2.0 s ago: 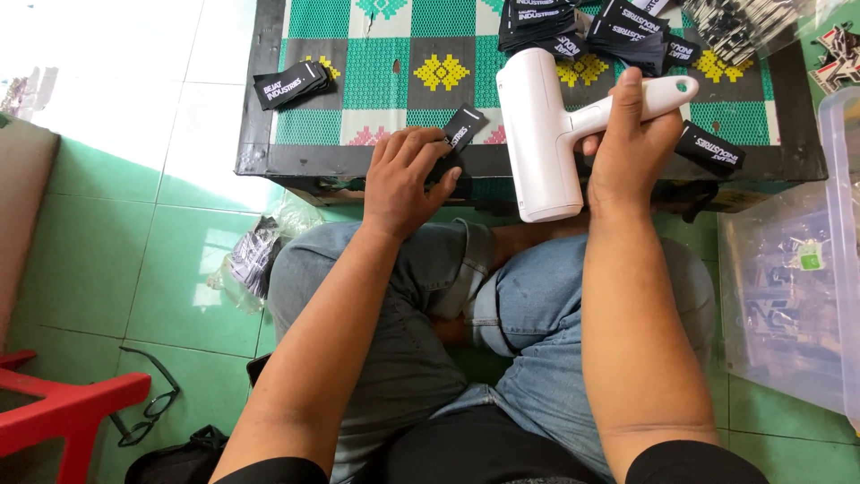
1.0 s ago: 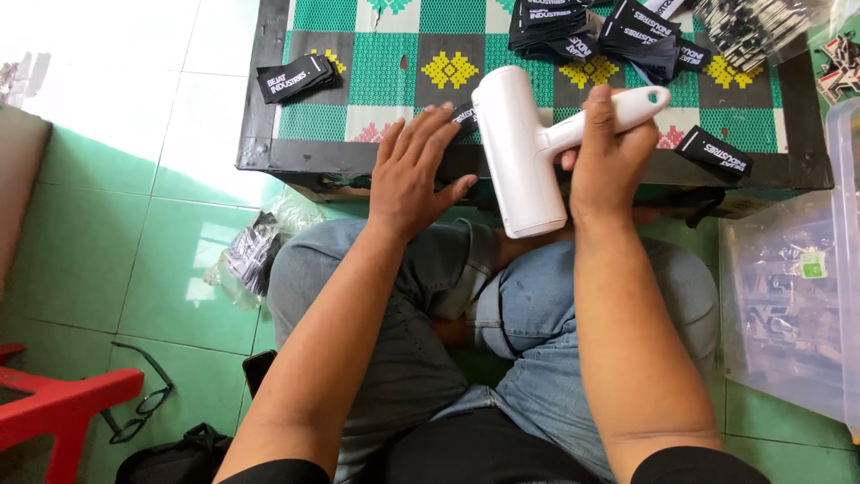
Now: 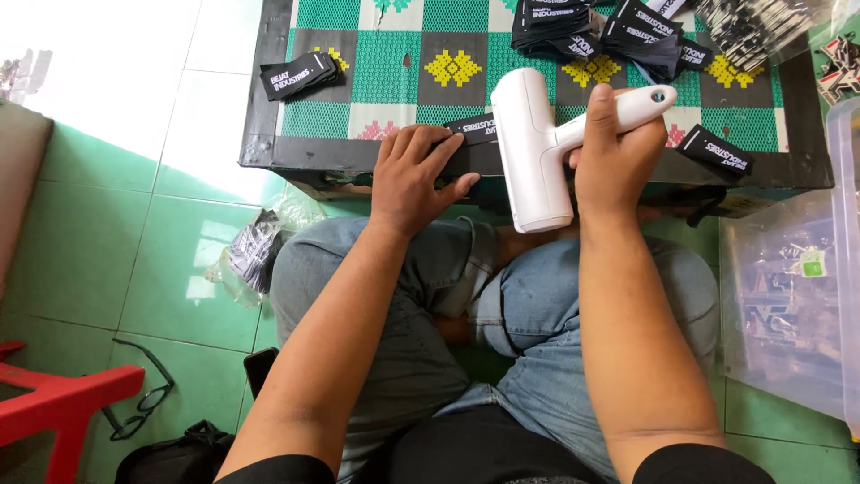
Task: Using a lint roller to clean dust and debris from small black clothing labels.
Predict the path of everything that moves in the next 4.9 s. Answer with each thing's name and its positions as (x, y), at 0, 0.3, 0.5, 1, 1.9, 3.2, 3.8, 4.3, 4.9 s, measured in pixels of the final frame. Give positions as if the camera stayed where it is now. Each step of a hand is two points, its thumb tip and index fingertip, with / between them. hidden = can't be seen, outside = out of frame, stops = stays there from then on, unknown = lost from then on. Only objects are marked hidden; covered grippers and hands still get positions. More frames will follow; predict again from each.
white lint roller: (546, 144) (521, 156) (535, 152) (517, 160) (525, 155) (521, 156) (583, 134) (582, 128) (566, 132)
black clothing label with white back: (470, 130) (455, 131) (465, 131) (452, 130) (457, 132) (455, 130) (481, 147) (478, 168) (466, 138)
left hand: (477, 176)/(460, 136) (476, 177)/(458, 140) (479, 175)/(459, 140) (457, 162)/(457, 142) (455, 157)/(456, 140) (463, 160)/(457, 141) (467, 181)/(457, 156) (459, 180)/(459, 166) (440, 133)/(436, 113)
right hand: (606, 86)/(601, 103) (571, 95)/(566, 114) (587, 90)/(587, 104) (562, 101)/(554, 115) (565, 93)/(565, 111) (570, 92)/(566, 112) (655, 73)/(642, 101) (669, 69)/(647, 99) (647, 75)/(637, 96)

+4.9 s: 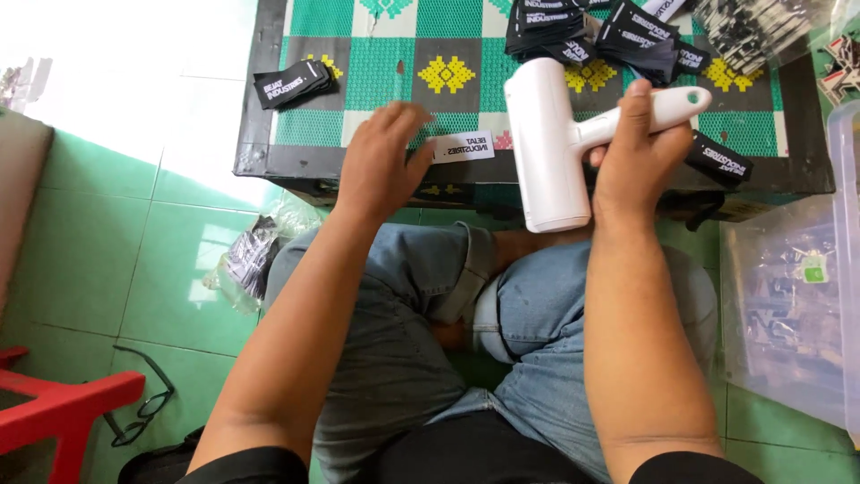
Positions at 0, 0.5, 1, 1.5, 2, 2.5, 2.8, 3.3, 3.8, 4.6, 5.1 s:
white lint roller: (562, 140) (514, 164) (535, 158) (510, 160) (551, 149) (530, 156) (537, 151) (546, 155) (528, 158) (539, 156) (560, 142)
black clothing label with white back: (461, 147) (450, 139) (464, 139) (447, 140) (469, 139) (460, 143) (464, 142) (468, 141) (457, 143) (465, 140) (421, 124)
left hand: (435, 142)/(431, 121) (460, 178)/(454, 148) (461, 185)/(455, 150) (459, 184)/(450, 155) (459, 183)/(450, 151) (460, 183)/(451, 153) (460, 183)/(451, 152) (460, 184)/(449, 153) (460, 183)/(450, 153) (460, 184)/(450, 152) (462, 185)/(440, 144)
right hand: (642, 83)/(633, 103) (565, 105)/(565, 120) (583, 96)/(585, 109) (564, 101)/(555, 116) (609, 86)/(609, 102) (577, 93)/(580, 108) (597, 94)/(598, 103) (595, 92)/(598, 106) (575, 96)/(578, 109) (591, 94)/(594, 107) (634, 84)/(623, 103)

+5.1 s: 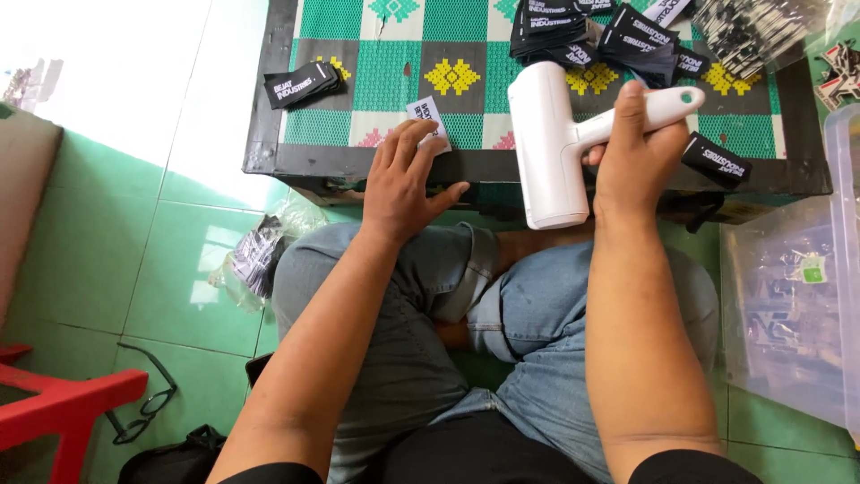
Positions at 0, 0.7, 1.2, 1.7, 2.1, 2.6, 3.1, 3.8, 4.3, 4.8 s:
white lint roller: (563, 140) (554, 142) (556, 141) (536, 150) (530, 156) (514, 161) (531, 155) (538, 151) (545, 152) (523, 157)
black clothing label with white back: (427, 122) (449, 119) (444, 118) (463, 130) (460, 135) (452, 134) (461, 137) (466, 136) (471, 134) (457, 137)
left hand: (467, 182)/(445, 142) (469, 183)/(441, 123) (473, 183)/(443, 132) (469, 192)/(460, 140) (467, 192)/(461, 150) stops
right hand: (636, 83)/(625, 102) (624, 86)/(614, 104) (625, 88)/(619, 102) (598, 92)/(592, 106) (580, 98)/(571, 112) (560, 101)/(555, 119) (587, 95)/(577, 110) (588, 89)/(593, 101) (575, 93)/(585, 109) (560, 95)/(564, 113)

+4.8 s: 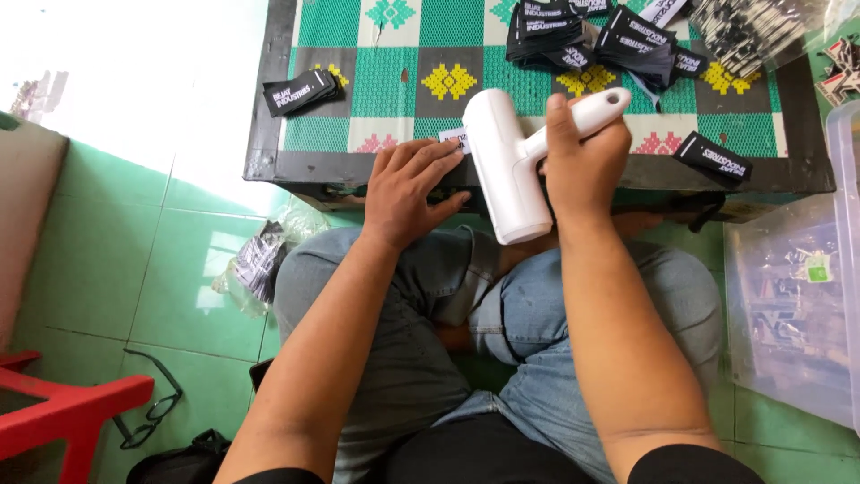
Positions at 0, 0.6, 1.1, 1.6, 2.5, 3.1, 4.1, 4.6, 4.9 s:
white lint roller: (520, 159) (518, 160) (546, 148) (539, 156) (549, 152) (541, 153) (520, 165) (528, 162) (528, 163)
right hand: (556, 96)/(560, 114) (559, 100)/(562, 112) (607, 86)/(607, 101) (584, 93)/(587, 106) (608, 89)/(608, 106) (592, 92)/(595, 109) (562, 103)/(563, 116) (586, 100)/(586, 111) (573, 102)/(573, 113)

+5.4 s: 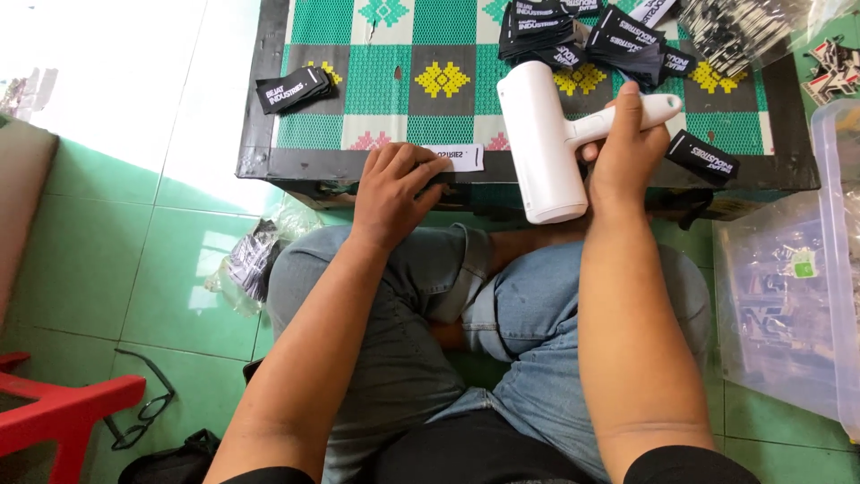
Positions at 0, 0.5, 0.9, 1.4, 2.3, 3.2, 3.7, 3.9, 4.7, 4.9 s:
white lint roller: (556, 137) (552, 135) (549, 138) (551, 137) (553, 139) (550, 138) (544, 137) (512, 152) (536, 153) (519, 158)
black clothing label with white back: (453, 159) (359, 111) (289, 88) stops
black clothing label: (536, 20) (536, 20) (536, 20) (533, 22) (529, 23) (446, 128) (471, 130) (456, 137) (464, 139) (456, 144)
left hand: (445, 180)/(446, 159) (349, 116)/(351, 111) (279, 53)/(259, 40) (561, 18)/(573, 3) (516, 18)/(516, 23) (435, 151)/(434, 127) (467, 187)/(461, 148) (466, 188)/(457, 146) (461, 188)/(454, 153) (463, 189)/(451, 150)
right hand: (631, 85)/(609, 113) (622, 81)/(602, 109) (617, 84)/(598, 111) (614, 81)/(606, 114) (612, 84)/(599, 104) (616, 84)/(597, 110) (625, 88)/(595, 111) (578, 93)/(559, 117) (589, 91)/(582, 107) (575, 97)/(561, 114)

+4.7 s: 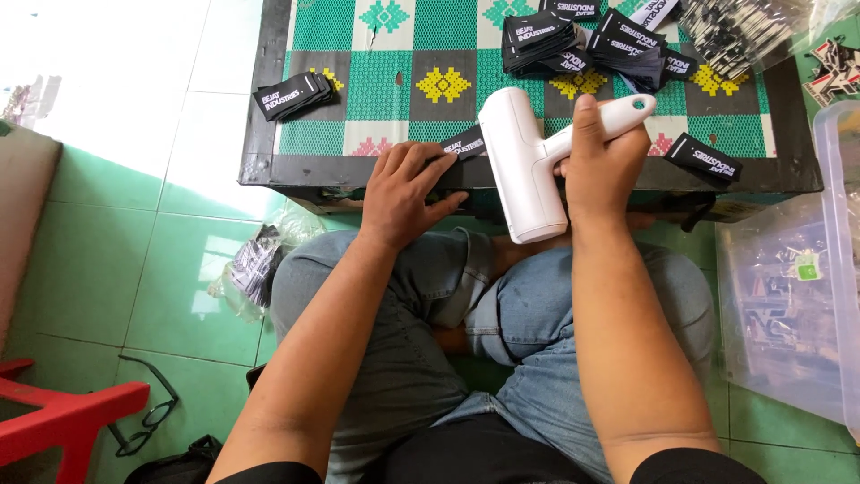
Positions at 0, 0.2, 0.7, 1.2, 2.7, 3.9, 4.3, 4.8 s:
white lint roller: (536, 157) (518, 163) (537, 159) (531, 160) (542, 159) (543, 159) (561, 143) (553, 148)
black clothing label: (464, 144) (456, 148) (464, 145) (460, 148) (465, 150) (464, 150) (456, 140) (442, 144)
right hand: (588, 96)/(581, 112) (574, 102)/(560, 119) (586, 95)/(579, 112) (567, 97)/(569, 109) (580, 94)/(581, 109) (584, 96)/(585, 110) (632, 85)/(627, 99) (617, 91)/(613, 105)

